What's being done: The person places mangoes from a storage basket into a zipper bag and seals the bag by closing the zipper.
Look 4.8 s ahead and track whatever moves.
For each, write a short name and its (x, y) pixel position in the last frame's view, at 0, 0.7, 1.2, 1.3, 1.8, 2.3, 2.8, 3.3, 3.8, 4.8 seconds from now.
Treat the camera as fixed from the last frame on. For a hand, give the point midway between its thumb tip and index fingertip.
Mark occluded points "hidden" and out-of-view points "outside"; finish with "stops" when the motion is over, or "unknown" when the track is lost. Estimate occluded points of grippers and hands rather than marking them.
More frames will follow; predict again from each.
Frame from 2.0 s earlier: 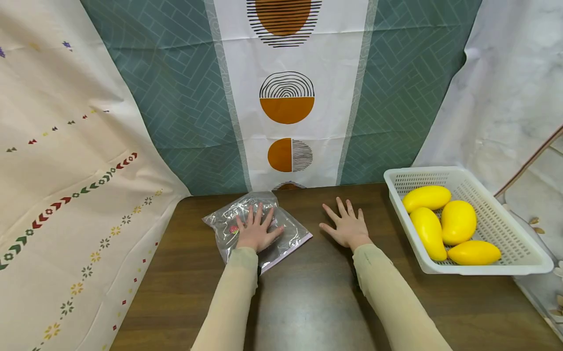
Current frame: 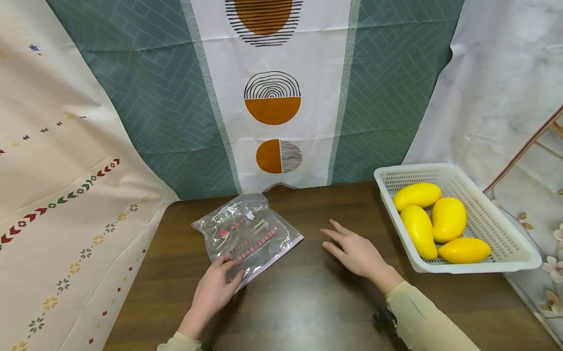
clear zipper bag with pink seal: (247, 235) (247, 235) (247, 235) (248, 235) (251, 234) (257, 233) (259, 229) (255, 228) (251, 228) (246, 227)
left hand: (240, 268) (241, 281) (238, 284) (238, 285) (230, 286) (220, 285) (222, 279) (222, 275) (224, 274) (215, 268)
right hand: (321, 239) (337, 252) (335, 254) (335, 254) (333, 256) (333, 256) (332, 257) stops

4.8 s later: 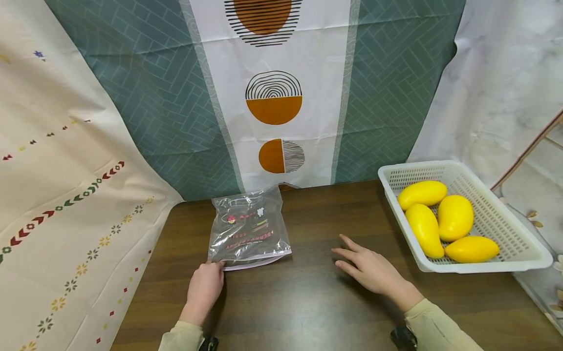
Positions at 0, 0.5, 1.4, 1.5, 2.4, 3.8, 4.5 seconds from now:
left hand: (219, 268) (216, 262) (226, 255) (226, 254) (229, 253) stops
right hand: (333, 258) (334, 258) (338, 254) (339, 254) (350, 249) (371, 238) (401, 223)

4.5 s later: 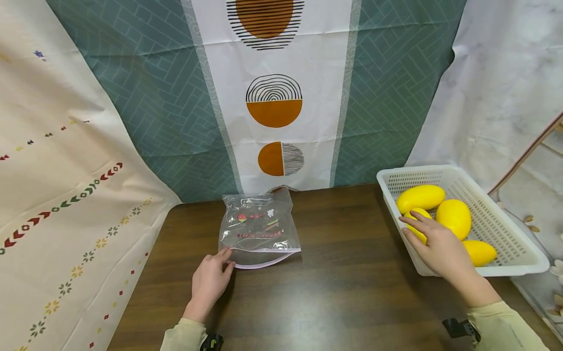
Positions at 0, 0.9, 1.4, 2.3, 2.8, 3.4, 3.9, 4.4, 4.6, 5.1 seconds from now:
right hand: (401, 227) (416, 224) stops

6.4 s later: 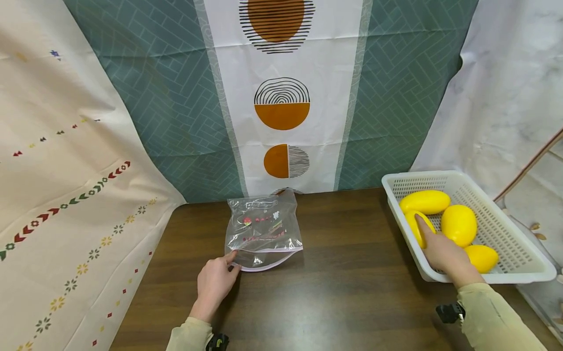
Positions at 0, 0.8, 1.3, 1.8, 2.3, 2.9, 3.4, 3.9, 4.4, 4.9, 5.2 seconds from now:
long yellow mango: (424, 235) (422, 221) (426, 212) (429, 203) (427, 198) (421, 197) (413, 198) (399, 201) (393, 203) (379, 205) (370, 210)
right hand: (417, 228) (419, 220) (424, 212) (429, 202) (428, 200) (422, 198) (413, 199) (400, 202) (394, 204) (378, 208) (369, 213)

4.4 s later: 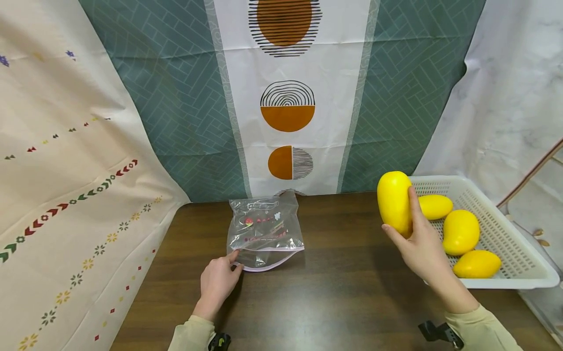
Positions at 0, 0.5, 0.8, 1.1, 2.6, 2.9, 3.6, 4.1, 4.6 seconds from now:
long yellow mango: (396, 205) (382, 207) (373, 212) (365, 216) (327, 229) (321, 233) (308, 237) (303, 239) (293, 249)
right hand: (397, 206) (381, 210) (372, 215) (364, 219) (327, 234) (321, 237) (308, 242) (301, 247) (294, 256)

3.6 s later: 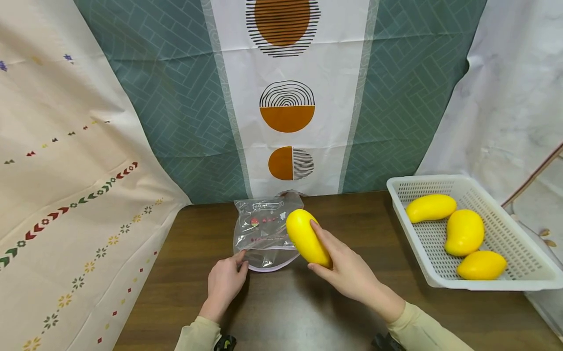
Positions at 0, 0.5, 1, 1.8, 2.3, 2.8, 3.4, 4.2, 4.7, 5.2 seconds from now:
long yellow mango: (309, 239) (303, 241) (294, 251) (285, 264) (281, 271) (279, 272) (277, 268) (273, 268) (272, 265) (269, 260)
right hand: (308, 244) (301, 249) (294, 258) (284, 271) (278, 278) (275, 280) (270, 275) (272, 273) (270, 272) (268, 267)

